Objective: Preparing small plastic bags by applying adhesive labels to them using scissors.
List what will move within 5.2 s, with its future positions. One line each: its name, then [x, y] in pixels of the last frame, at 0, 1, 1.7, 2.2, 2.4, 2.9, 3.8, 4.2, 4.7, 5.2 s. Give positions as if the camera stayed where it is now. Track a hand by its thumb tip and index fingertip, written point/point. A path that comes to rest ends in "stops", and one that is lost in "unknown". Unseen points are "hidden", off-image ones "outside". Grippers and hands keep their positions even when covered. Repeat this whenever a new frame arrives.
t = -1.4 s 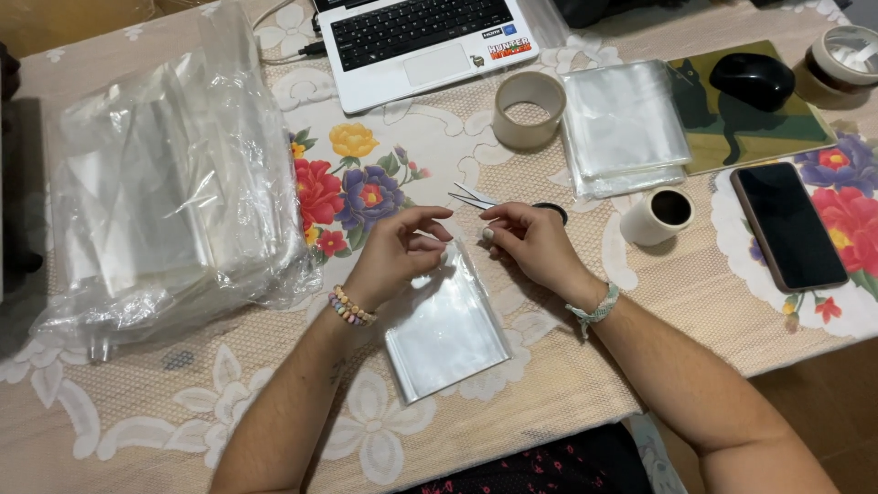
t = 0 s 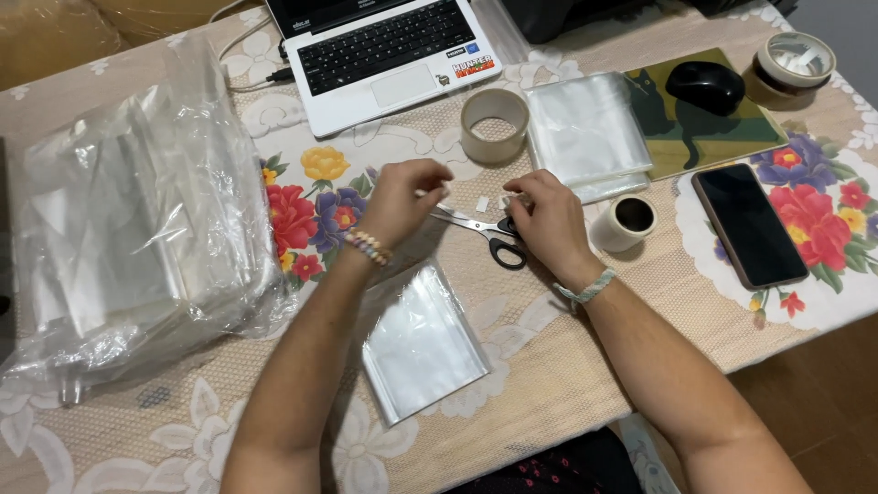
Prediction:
black-handled scissors: [483, 229] [477, 228] [467, 253] [473, 309] [475, 320] [470, 340] [458, 321] [458, 318] stops
white adhesive label sheet: hidden [393, 248] [390, 282] [394, 282] [403, 306] [406, 293] [401, 267] [404, 269] [410, 269] [411, 269]
left hand: [439, 198]/[451, 180] [398, 257]/[399, 232] [415, 295]/[414, 276] [413, 287]/[423, 263] [426, 317]/[427, 291] [416, 304]/[420, 286] [417, 266]/[413, 269] [416, 270]/[413, 273] stops
right hand: [511, 203]/[504, 190] [507, 255]/[490, 226] [453, 292]/[464, 261] [446, 356]/[463, 324] [454, 369]/[467, 338] [441, 380]/[454, 344] [437, 351]/[445, 325] stops

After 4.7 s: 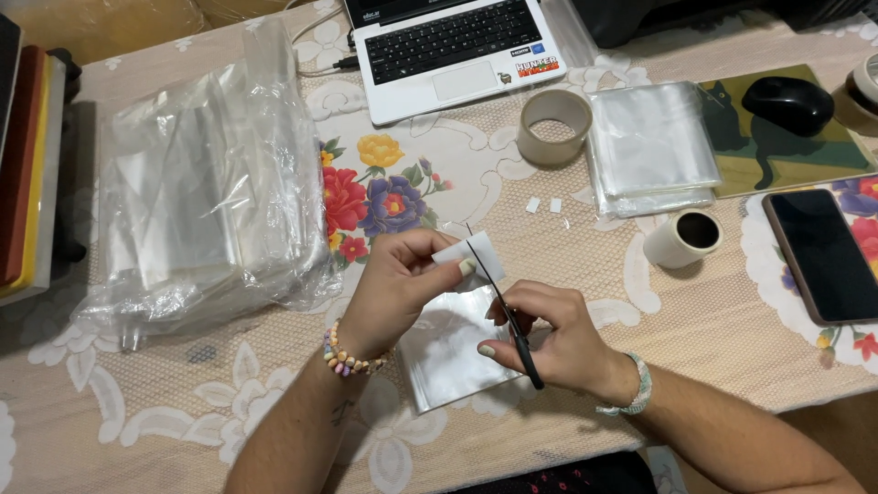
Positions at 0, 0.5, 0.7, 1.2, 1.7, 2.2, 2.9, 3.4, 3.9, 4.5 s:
black-handled scissors: [505, 310] [506, 309] [505, 308] [503, 305] [502, 303] [500, 300] [487, 310] [541, 253] [505, 278] [507, 291]
white adhesive label sheet: [468, 261] [469, 261] [467, 259] [465, 258] [463, 258] [453, 257] [434, 281] [454, 234] [454, 234] hidden
narrow white label strip: hidden hidden hidden hidden hidden hidden [453, 269] [428, 214] [435, 190] [471, 207]
left hand: [470, 265]/[464, 271] [472, 264]/[466, 270] [470, 264]/[464, 270] [467, 264]/[459, 270] [466, 264]/[460, 268] [459, 266]/[443, 213] [429, 273]/[454, 253] [446, 224]/[443, 191] [442, 193]/[432, 169] [449, 219]/[443, 205]
right hand: [481, 343]/[494, 322] [480, 343]/[495, 321] [480, 341]/[495, 322] [481, 337]/[494, 322] [482, 334]/[494, 319] [483, 329]/[493, 317] [483, 336]/[486, 324] [511, 272]/[525, 271] [487, 305]/[501, 295] [483, 324]/[506, 313]

